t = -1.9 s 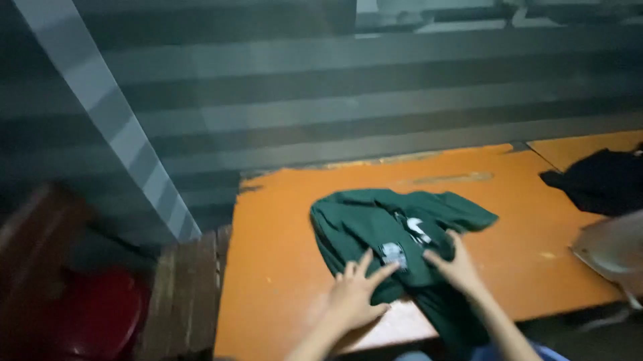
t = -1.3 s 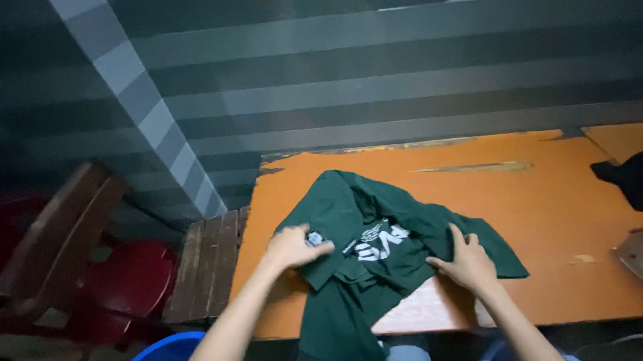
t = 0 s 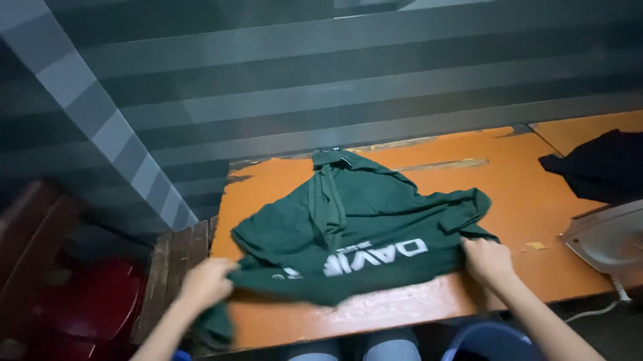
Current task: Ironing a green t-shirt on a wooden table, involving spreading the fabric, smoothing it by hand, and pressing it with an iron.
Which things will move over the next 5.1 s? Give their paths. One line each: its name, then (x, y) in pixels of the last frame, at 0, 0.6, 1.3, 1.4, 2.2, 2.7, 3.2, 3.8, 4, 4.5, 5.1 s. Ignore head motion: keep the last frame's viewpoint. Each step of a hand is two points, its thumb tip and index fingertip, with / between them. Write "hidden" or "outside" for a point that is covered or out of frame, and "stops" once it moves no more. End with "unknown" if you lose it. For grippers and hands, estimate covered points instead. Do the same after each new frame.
green t-shirt: (352, 231) (348, 225) (329, 66) (326, 56) (333, 237) (325, 235) stops
white iron: (609, 239) (609, 239) (609, 239) (609, 239) (609, 239) (609, 239) (609, 239) (609, 239) (609, 239) (609, 239) outside
left hand: (222, 284)/(237, 267) (204, 283)/(224, 259) outside outside (197, 280)/(211, 262) (370, 246)/(380, 223) (439, 213)/(442, 204) (455, 225)/(447, 200) (455, 250)/(436, 218) (439, 285)/(428, 246) (417, 271)/(410, 253)
right hand: (474, 253)/(467, 251) (467, 251)/(468, 251) outside outside (441, 309)/(447, 306) (459, 235)/(467, 224) (476, 226)/(501, 223) (482, 223)/(507, 208) (468, 237)/(487, 222) (522, 279)/(512, 284) (639, 257)/outside

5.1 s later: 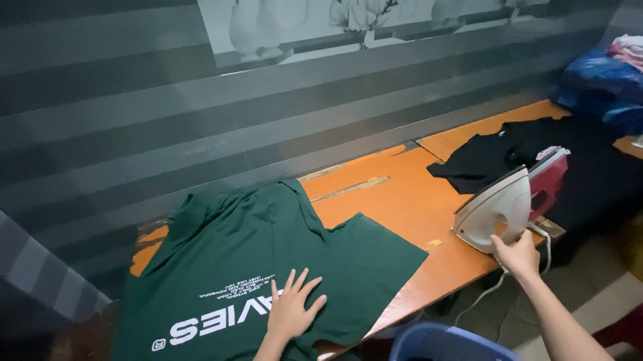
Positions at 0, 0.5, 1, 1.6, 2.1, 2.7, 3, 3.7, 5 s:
white iron: (496, 215) (453, 235) (371, 280) (370, 279) (369, 269) (373, 257) (381, 273) (400, 266) (369, 281)
left hand: (327, 296)/(322, 279) (332, 305)/(323, 275) (334, 283)/(336, 262) (332, 275)/(328, 257) (330, 276)/(332, 255) (344, 285)/(330, 260) (345, 283)/(332, 258) (340, 278)/(334, 257) (329, 281)/(325, 257)
right hand: (493, 235)/(513, 233) (444, 225)/(448, 222) (338, 252)/(361, 257) (341, 243)/(364, 255) (342, 237)/(364, 245) (347, 227)/(372, 235) (359, 235)/(377, 248) (376, 233)/(396, 243) (345, 249)/(366, 255)

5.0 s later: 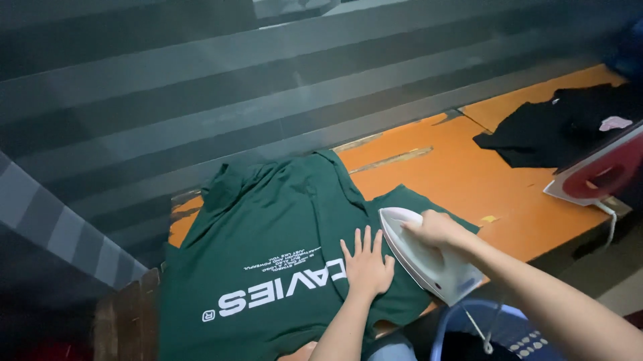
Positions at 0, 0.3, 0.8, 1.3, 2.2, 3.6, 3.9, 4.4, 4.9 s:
green t-shirt: (289, 253) (289, 253) (289, 253) (289, 253) (289, 253) (293, 261) (335, 258) (341, 255) (335, 225)
white iron: (428, 256) (423, 241) (439, 255) (440, 234) (539, 189) (512, 227) stops
left hand: (387, 255)/(379, 230) (386, 254)/(378, 229) (386, 258)/(380, 233) (387, 257)/(381, 232) (392, 254)/(384, 230) (203, 347)/(206, 325) (221, 334)/(221, 307) (275, 302)/(278, 289) (281, 253)/(272, 239)
right hand: (402, 222)/(421, 228) (401, 208)/(419, 219) (409, 225)/(435, 236) (415, 204)/(434, 222) (530, 193)/(546, 189) (366, 342)/(341, 323) (441, 248)/(434, 240) (338, 258)/(343, 241) (348, 204)/(357, 193)

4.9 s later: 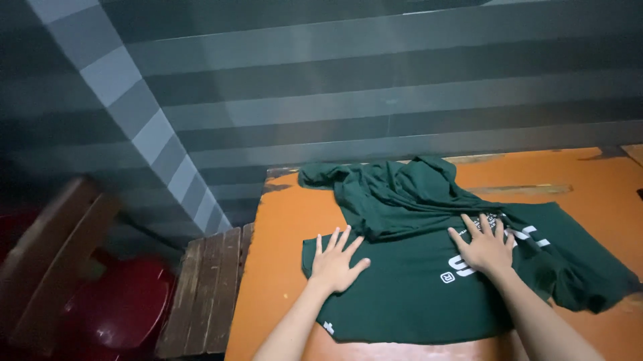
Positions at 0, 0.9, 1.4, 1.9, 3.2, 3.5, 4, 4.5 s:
white iron: outside outside outside outside (394, 342) (387, 344) (370, 313) (356, 320)
left hand: (370, 259)/(361, 240) outside/(331, 342) (320, 342)/(313, 344) (353, 341)/(352, 309) (310, 354)/(309, 319) (308, 356)/(307, 319) (304, 351)/(301, 312) (301, 352)/(299, 311)
right hand: (453, 227)/(464, 217) outside/(328, 331) outside outside (364, 282)/(384, 301) (361, 280)/(377, 312) (344, 261)/(360, 283) (330, 266)/(349, 288)

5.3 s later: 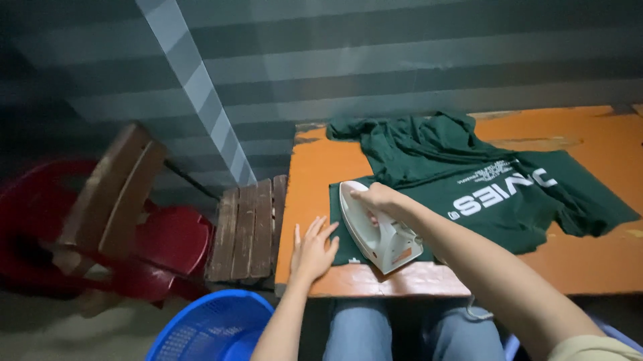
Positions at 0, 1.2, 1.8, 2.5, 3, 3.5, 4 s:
white iron: (378, 228) (385, 229) (415, 274) outside outside outside outside
left hand: (337, 238)/(339, 225) (337, 241)/(343, 229) (338, 243)/(344, 230) (341, 241)/(344, 232) (336, 238)/(338, 229) (335, 229)/(339, 216) (388, 240)/(387, 242)
right hand: (355, 194)/(368, 207) (362, 193)/(373, 209) (383, 242)/(399, 258) outside outside outside (562, 208)/(562, 201)

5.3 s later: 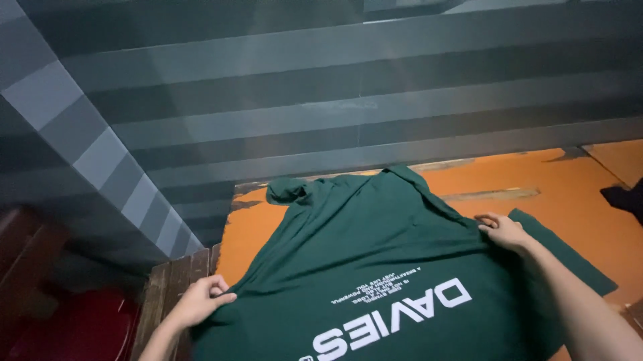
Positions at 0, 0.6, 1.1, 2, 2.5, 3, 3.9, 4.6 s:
green t-shirt: (377, 281) (376, 284) (391, 252) (361, 329) (370, 290) (370, 295) (377, 312) (376, 336)
left hand: (235, 295)/(221, 298) (234, 285)/(235, 288) (47, 223)/(47, 203) (218, 266)/(218, 266) (237, 242)/(234, 240) (237, 242)/(222, 247) (293, 259)/(294, 242) (272, 327)/(259, 293)
right hand: (480, 224)/(475, 219) (514, 216)/(515, 212) outside (500, 247)/(497, 247) (499, 218)/(503, 218) (506, 223)/(513, 223) (445, 248)/(449, 235) (481, 317)/(496, 294)

